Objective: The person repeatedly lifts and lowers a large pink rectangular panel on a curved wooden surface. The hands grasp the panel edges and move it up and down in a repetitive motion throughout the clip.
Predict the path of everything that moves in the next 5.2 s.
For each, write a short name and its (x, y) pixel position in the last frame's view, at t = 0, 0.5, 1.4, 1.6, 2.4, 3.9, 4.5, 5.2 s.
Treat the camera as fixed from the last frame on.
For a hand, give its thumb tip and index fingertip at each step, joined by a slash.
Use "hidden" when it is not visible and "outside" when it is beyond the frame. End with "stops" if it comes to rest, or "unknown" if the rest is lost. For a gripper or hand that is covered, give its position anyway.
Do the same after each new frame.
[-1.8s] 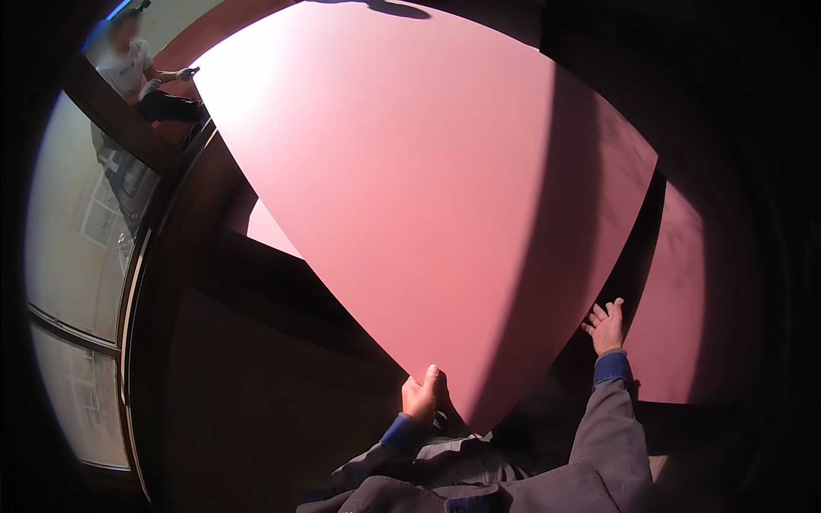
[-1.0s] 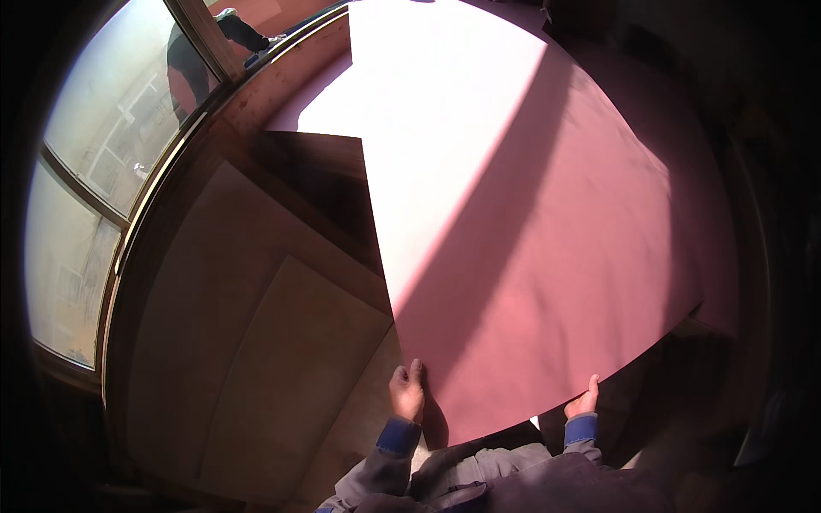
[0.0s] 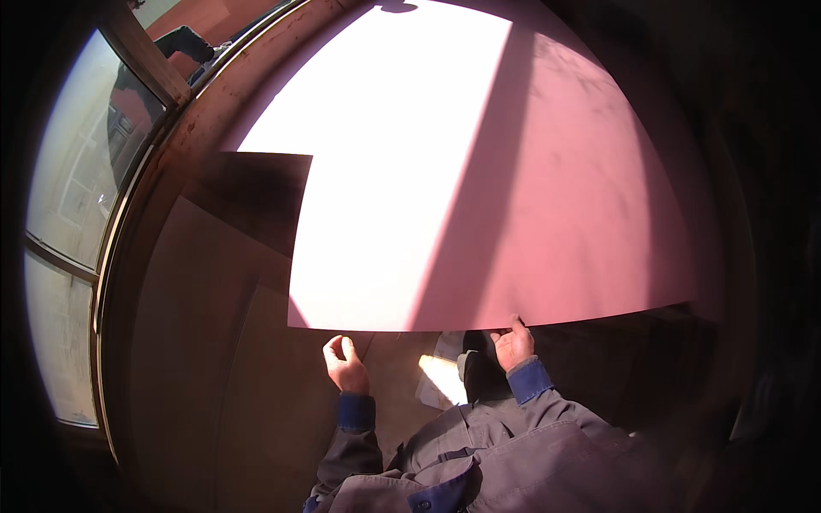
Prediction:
large pink panel: (468, 160) (459, 110) (383, 86) (376, 74) (397, 67) (327, 55) stops
large pink panel: hidden hidden hidden hidden hidden (266, 18) (308, 65) (309, 52)
left hand: (343, 340)/(339, 339) (323, 265)/(326, 276) (310, 182)/(295, 207) (301, 178)/(290, 204) (311, 190)/(302, 210) (244, 79)/(236, 85) (273, 111)/(278, 125) (304, 114)/(306, 118)
right hand: (515, 314)/(511, 309) (615, 204)/(614, 204) (513, 209)/(523, 213) (489, 197)/(503, 201) (476, 199)/(494, 209) (505, 201)/(515, 208) (506, 203)/(512, 212) (444, 99)/(453, 121)

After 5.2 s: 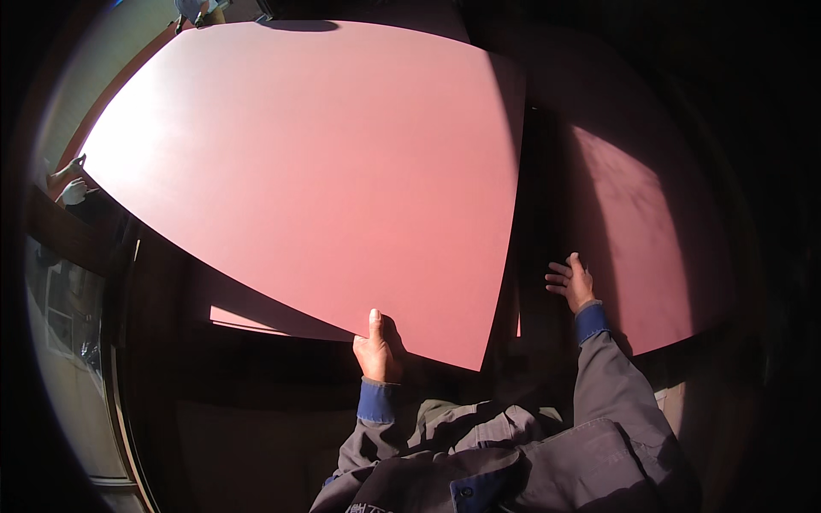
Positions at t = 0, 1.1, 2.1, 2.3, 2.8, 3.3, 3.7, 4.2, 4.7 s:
large pink panel: (333, 154) (303, 99) (315, 93) (322, 86) (297, 114) (239, 114) (230, 126) (235, 118) (215, 131)
left hand: (376, 312)/(382, 317) (287, 185)/(295, 188) (286, 246)/(272, 241) (259, 286)/(252, 296) (280, 290)/(273, 298) (199, 236)/(200, 268) (186, 253)/(187, 268) (197, 240)/(197, 264) (211, 234)/(211, 253)
right hand: (576, 254)/(566, 261) (426, 129)/(417, 136) (309, 245)/(302, 252) (359, 170)/(350, 174) (493, 112)/(504, 117) (390, 157)/(406, 152) (334, 168)/(347, 162) (339, 176)/(358, 169) (335, 167)/(351, 164)

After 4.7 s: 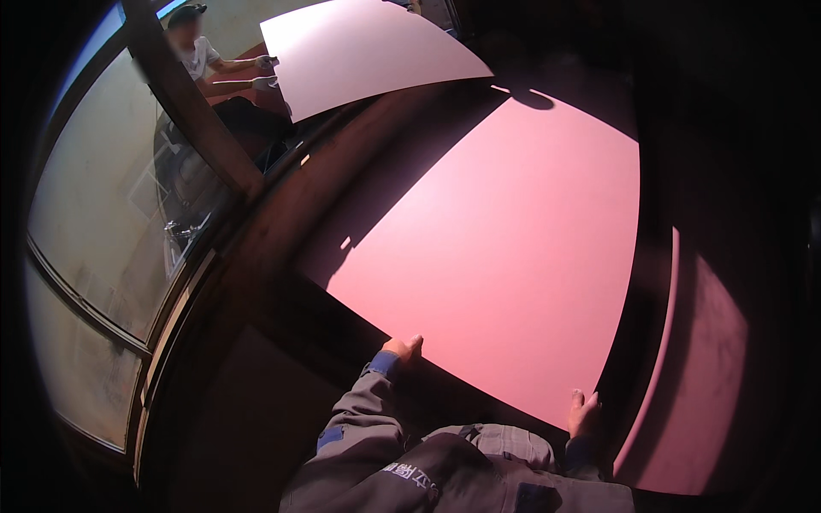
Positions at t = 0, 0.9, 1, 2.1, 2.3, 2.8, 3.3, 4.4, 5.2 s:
large pink panel: (494, 237) (354, 309) (354, 309) (354, 309) (354, 309) (354, 309) (354, 309) (354, 309) hidden
large pink panel: (366, 51) (385, 123) (411, 136) (607, 435) (592, 385) outside outside (555, 401) (466, 284)
left hand: (423, 334)/(409, 342) (364, 193)/(353, 209) (390, 203)/(387, 217) (512, 489)/(510, 488) outside outside outside (402, 416)/(409, 430) (370, 339)/(365, 350)
right hand: (584, 392)/(598, 393) (594, 401)/(599, 398) (596, 405)/(601, 403) (670, 448)/(657, 436) (654, 476)/(649, 469) outside outside (703, 456)/(694, 454) (595, 418)/(602, 414)

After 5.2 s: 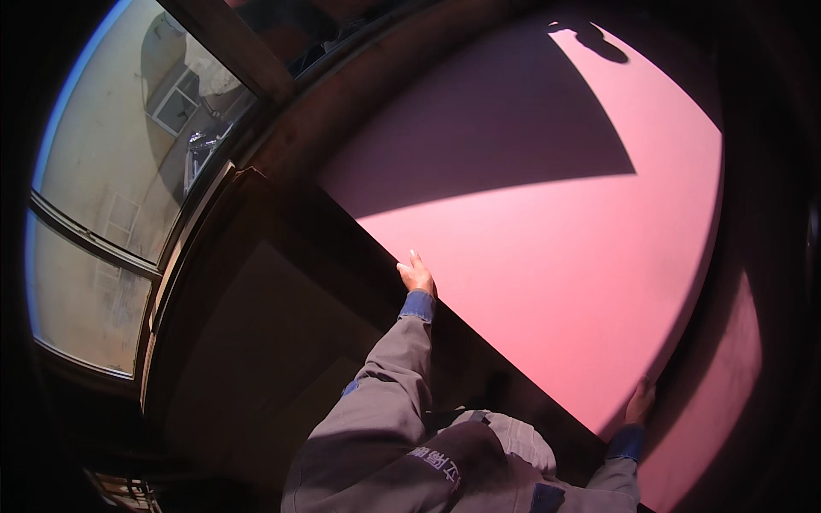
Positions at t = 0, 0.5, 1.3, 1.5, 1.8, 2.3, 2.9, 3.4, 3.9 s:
large pink panel: (558, 199) (530, 161) (553, 189) (545, 195) stops
large pink panel: hidden hidden outside outside outside (461, 87) (479, 58) (462, 5) (397, 33)
left hand: (411, 251)/(401, 263) (410, 240)/(404, 246) (406, 252)/(407, 257) (389, 195)/(392, 200) (334, 115)/(324, 122) (407, 124)/(406, 139) (453, 178)/(447, 189) (450, 166)/(451, 180) (332, 105)/(336, 121)
right hand: (645, 376)/(648, 373) (639, 361)/(640, 362) (625, 353)/(624, 360) (624, 355)/(623, 361) (630, 362)/(630, 366) (635, 382)/(631, 385) (616, 317)/(611, 329) (611, 201)/(595, 221) (444, 121)/(453, 144)

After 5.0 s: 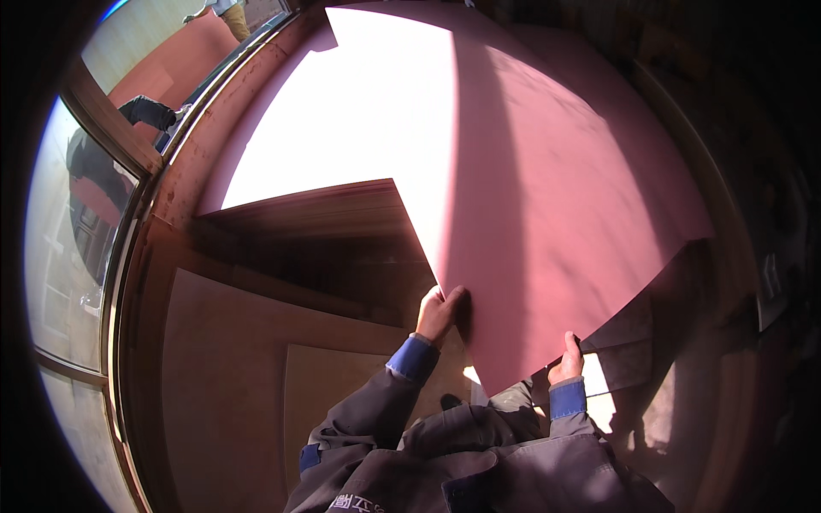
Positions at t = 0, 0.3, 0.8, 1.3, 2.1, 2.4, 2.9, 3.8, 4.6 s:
large pink panel: (507, 167) (630, 200) (580, 147) (592, 136) (471, 93) (478, 96) (510, 72) (284, 216) (284, 216)
left hand: (447, 256)/(453, 260) (496, 332)/(485, 342) (488, 299)/(446, 309) (488, 272)/(483, 288) (370, 227)/(361, 253) (367, 232)/(363, 242) (416, 243)/(417, 255) (255, 92)/(233, 114) (423, 163)/(424, 172)
right hand: (557, 310)/(552, 302) (590, 369)/(582, 362) (746, 237)/(747, 232) (727, 241)/(724, 242) (649, 230)/(645, 230) (648, 229)/(644, 231) (634, 225)/(635, 232) (649, 232)/(643, 231) (650, 231)/(644, 236)

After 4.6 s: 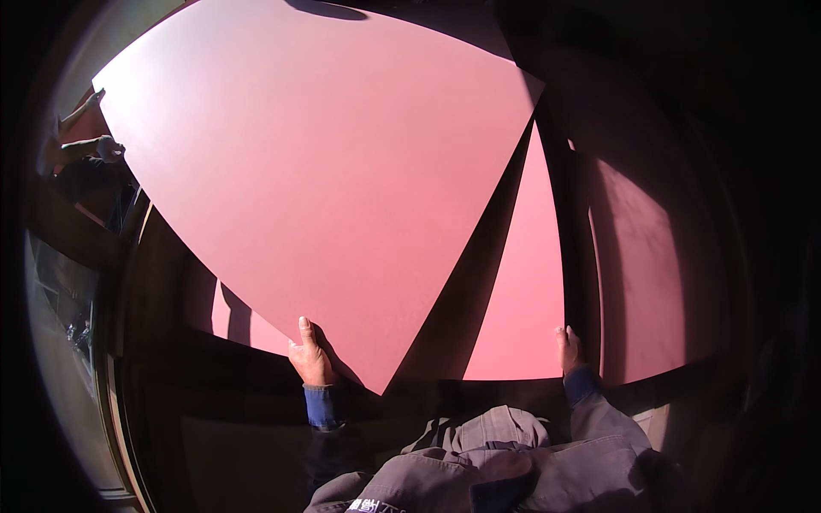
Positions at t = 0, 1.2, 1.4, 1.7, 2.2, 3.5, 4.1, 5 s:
large pink panel: (327, 147) (460, 353) (462, 396) (488, 456) (498, 475) (441, 272) (477, 323) (373, 264)
left hand: (303, 320)/(311, 319) (514, 510)/(516, 503) outside outside outside (409, 451)/(377, 458) (366, 400)/(355, 408) (291, 363)/(295, 372)
right hand: (561, 327)/(560, 327) (602, 435)/(593, 429) (584, 469)/(574, 461) (563, 499)/(555, 490) outside/(550, 505) (674, 342)/(676, 339) (614, 366)/(611, 357) (555, 371)/(561, 358)

